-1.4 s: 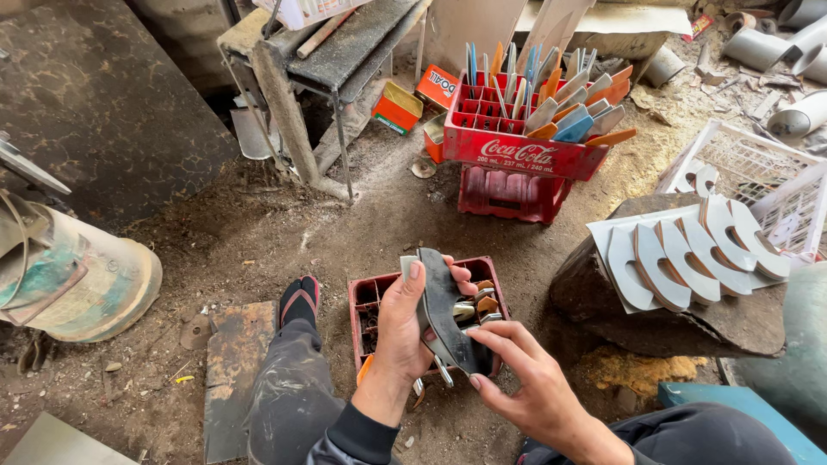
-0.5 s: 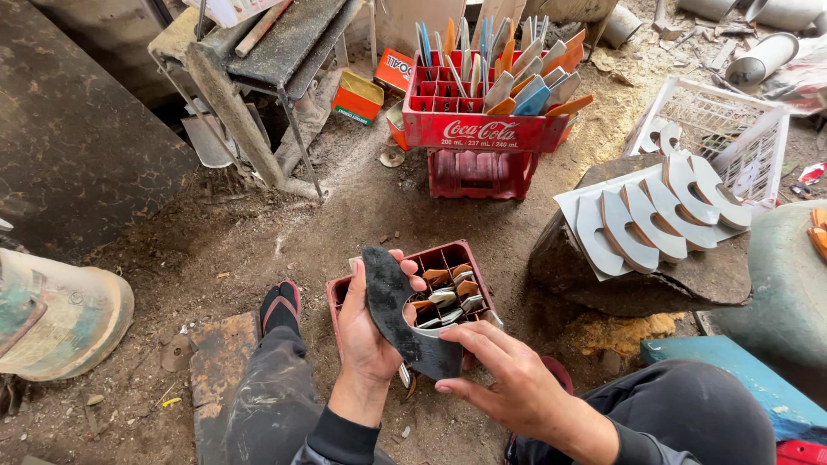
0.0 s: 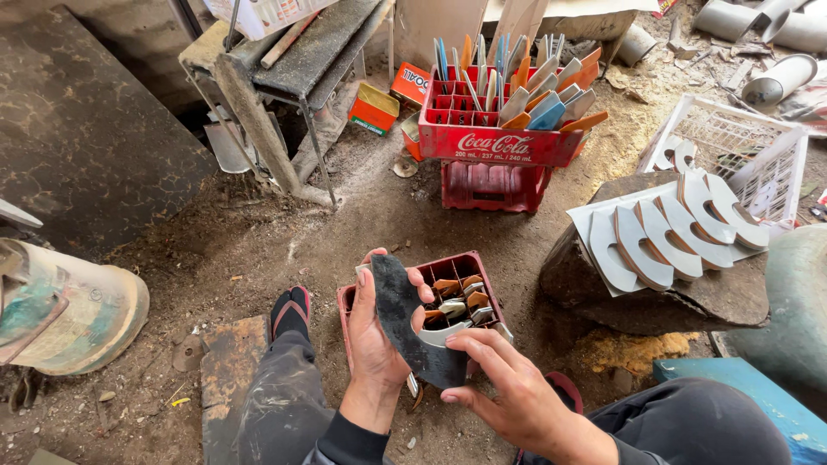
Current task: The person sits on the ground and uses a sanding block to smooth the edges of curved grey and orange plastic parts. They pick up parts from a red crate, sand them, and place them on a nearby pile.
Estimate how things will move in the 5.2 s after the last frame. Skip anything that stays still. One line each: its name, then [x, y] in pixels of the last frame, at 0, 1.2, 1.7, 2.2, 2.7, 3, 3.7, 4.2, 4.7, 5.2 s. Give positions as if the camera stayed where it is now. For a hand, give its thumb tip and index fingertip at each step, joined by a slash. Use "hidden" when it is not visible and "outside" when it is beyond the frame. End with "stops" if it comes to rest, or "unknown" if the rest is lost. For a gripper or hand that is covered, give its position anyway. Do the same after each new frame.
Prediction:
stack of grey curved plastic parts: [403, 325] [406, 331] [398, 333] [412, 348] [420, 330] [426, 327] [426, 319] [432, 328] [423, 346] [405, 330]
left hand: [358, 271]/[382, 250] [372, 271]/[386, 264] [364, 267]/[385, 259] [401, 381]/[433, 327] [396, 299]/[409, 273] [400, 280]/[416, 261] [430, 293]/[423, 258] [433, 296]/[441, 271] [416, 293]/[440, 281] [375, 273]/[404, 254]
right hand: [446, 401]/[452, 342] [428, 400]/[432, 344] [430, 409]/[437, 352] [442, 377]/[443, 332] [433, 391]/[444, 335] [432, 385]/[441, 344] [436, 385]/[437, 342] [436, 384]/[438, 376] [461, 361]/[438, 359] [454, 343]/[454, 336]

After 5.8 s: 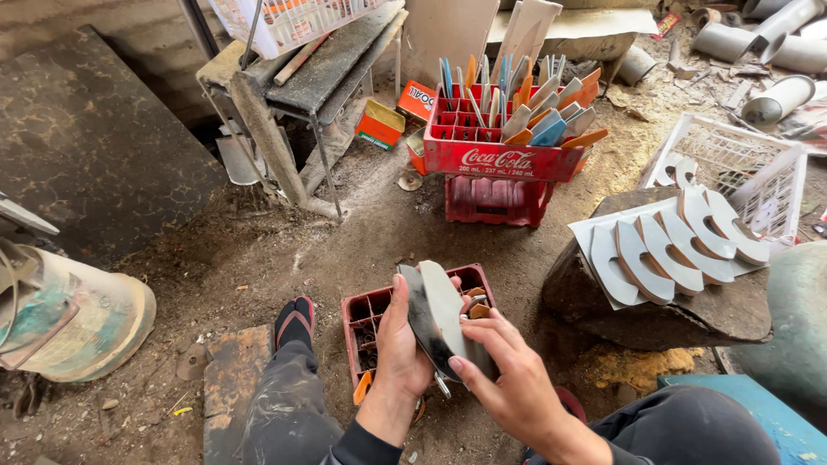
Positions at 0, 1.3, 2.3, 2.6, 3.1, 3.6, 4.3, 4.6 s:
stack of grey curved plastic parts: [438, 320] [440, 325] [437, 327] [427, 336] [411, 331] stops
left hand: [395, 282]/[433, 272] [410, 286]/[443, 279] [438, 300]/[445, 275] [413, 292]/[423, 267] [394, 287]/[407, 260] [387, 290]/[403, 266] [390, 289]/[409, 266] [392, 288]/[411, 266]
right hand: [455, 359]/[465, 330] [443, 374]/[452, 341] [440, 378]/[451, 348] [442, 390]/[449, 333] [462, 361]/[448, 354] [458, 371]/[450, 365] [446, 400]/[451, 350] [445, 400]/[452, 348]

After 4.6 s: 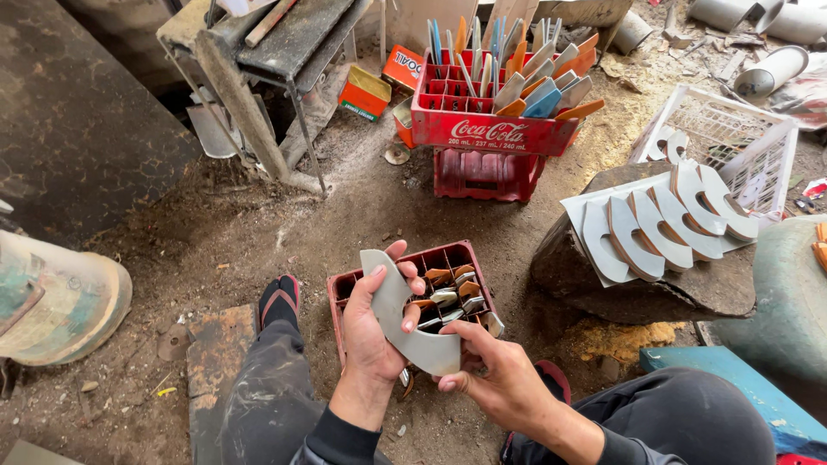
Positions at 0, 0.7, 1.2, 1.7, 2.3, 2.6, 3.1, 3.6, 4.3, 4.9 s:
left hand: [381, 270]/[401, 247] [355, 258]/[402, 250] [355, 260]/[397, 258] [357, 261]/[399, 252] [361, 264]/[390, 245] [358, 262]/[384, 249] [360, 262]/[386, 251] [353, 261]/[379, 253] [352, 264]/[373, 254] [347, 263]/[370, 255]

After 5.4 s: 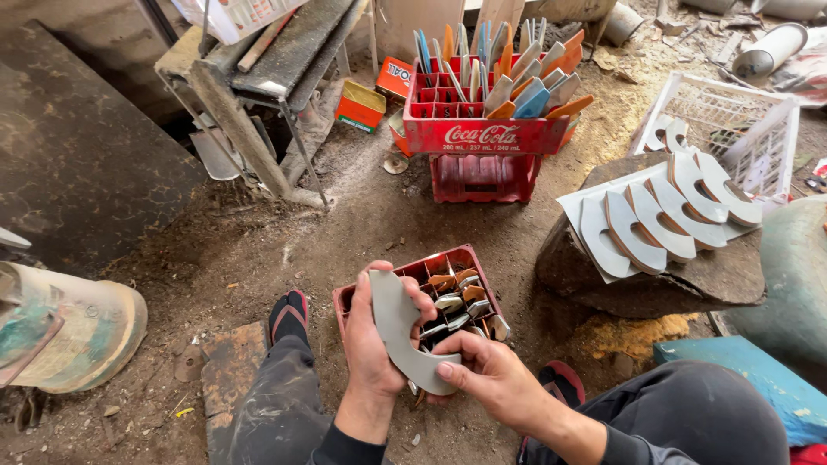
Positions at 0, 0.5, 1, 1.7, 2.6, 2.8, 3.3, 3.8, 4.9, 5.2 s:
stack of grey curved plastic parts: [401, 336] [407, 343] [430, 340] [421, 338] [377, 369] [369, 377] [366, 400] [359, 390] [422, 348] [469, 368]
left hand: [362, 274]/[389, 267] [412, 314]/[431, 288] [428, 287]/[432, 303] [408, 271]/[418, 302] [407, 269]/[412, 318] [402, 268]/[409, 313] [392, 282]/[416, 329] [398, 273]/[418, 313] [397, 277]/[414, 305] [409, 278]/[413, 328]
right hand: [443, 365]/[431, 360] [444, 358]/[435, 316] [444, 348]/[464, 362] [446, 321]/[443, 365] [419, 379]/[420, 403] [421, 374]/[427, 395] [435, 366]/[440, 401] [446, 358]/[434, 389] [455, 345]/[459, 383] [489, 342]/[495, 394]

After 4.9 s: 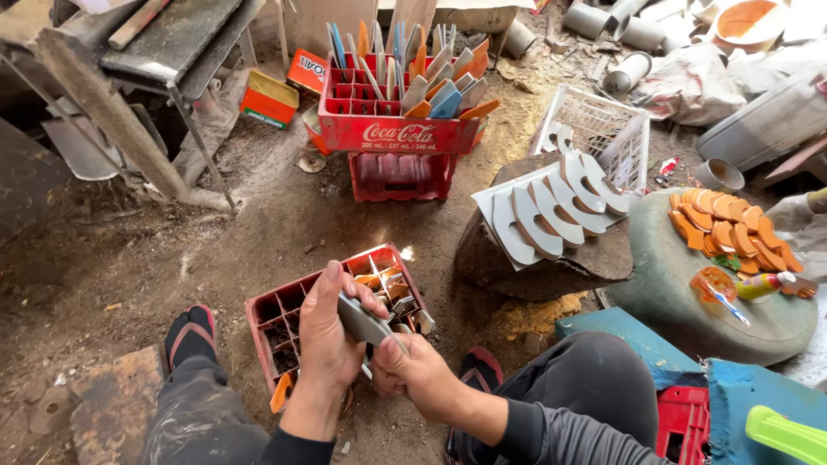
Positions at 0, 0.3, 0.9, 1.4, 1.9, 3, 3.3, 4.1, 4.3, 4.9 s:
stack of grey curved plastic parts: [367, 325] [392, 350] [478, 213] [510, 210] [508, 210] [514, 222] stops
pair of grey curved plastic parts: hidden hidden hidden hidden hidden hidden hidden [325, 249] [328, 256] [357, 300]
orange curved plastic part: hidden hidden hidden hidden hidden hidden hidden [330, 235] [338, 264] [382, 292]
left hand: [328, 270]/[346, 297] [342, 269]/[346, 320] [307, 249]/[331, 246] [316, 260]/[334, 261] [297, 268]/[313, 270] [182, 268]/[205, 267] [199, 265]/[221, 264] [271, 263]/[268, 258] [344, 277]/[301, 241] [360, 258]/[368, 247]
right hand: [389, 334]/[394, 372] [422, 328]/[428, 377] [478, 229]/[495, 225] [492, 232]/[521, 218] [477, 222]/[508, 205] [365, 283]/[358, 276] [364, 288]/[353, 277] [324, 247]/[325, 233] [339, 256]/[349, 255] [387, 301]/[381, 267]

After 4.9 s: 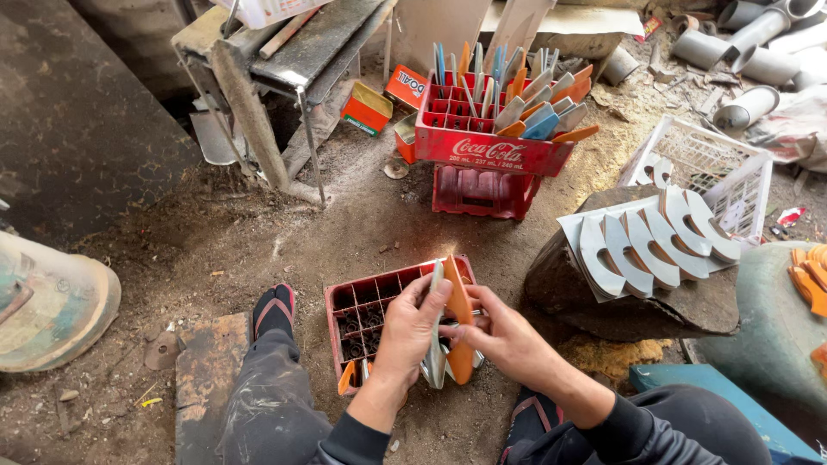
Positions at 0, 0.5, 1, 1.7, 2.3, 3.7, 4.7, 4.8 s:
pair of grey curved plastic parts: [435, 323] [447, 324] [475, 323] [485, 351] [443, 324] [437, 321] [446, 357] [446, 357]
orange curved plastic part: [459, 318] [514, 283] [493, 282] [506, 262] [495, 262] [450, 310] stops
left hand: [444, 283]/[450, 272] [454, 285]/[463, 278] [493, 323]/[477, 292] [462, 307]/[466, 291] [439, 284]/[450, 265] [410, 284]/[439, 259] [420, 291]/[452, 268] [421, 294]/[451, 270]
right hand: [464, 328]/[459, 292] [511, 293]/[489, 273] [497, 305]/[478, 292] [506, 291]/[498, 287] [514, 288]/[514, 250] [452, 350]/[465, 300] [454, 359]/[460, 308] [453, 360]/[459, 308]

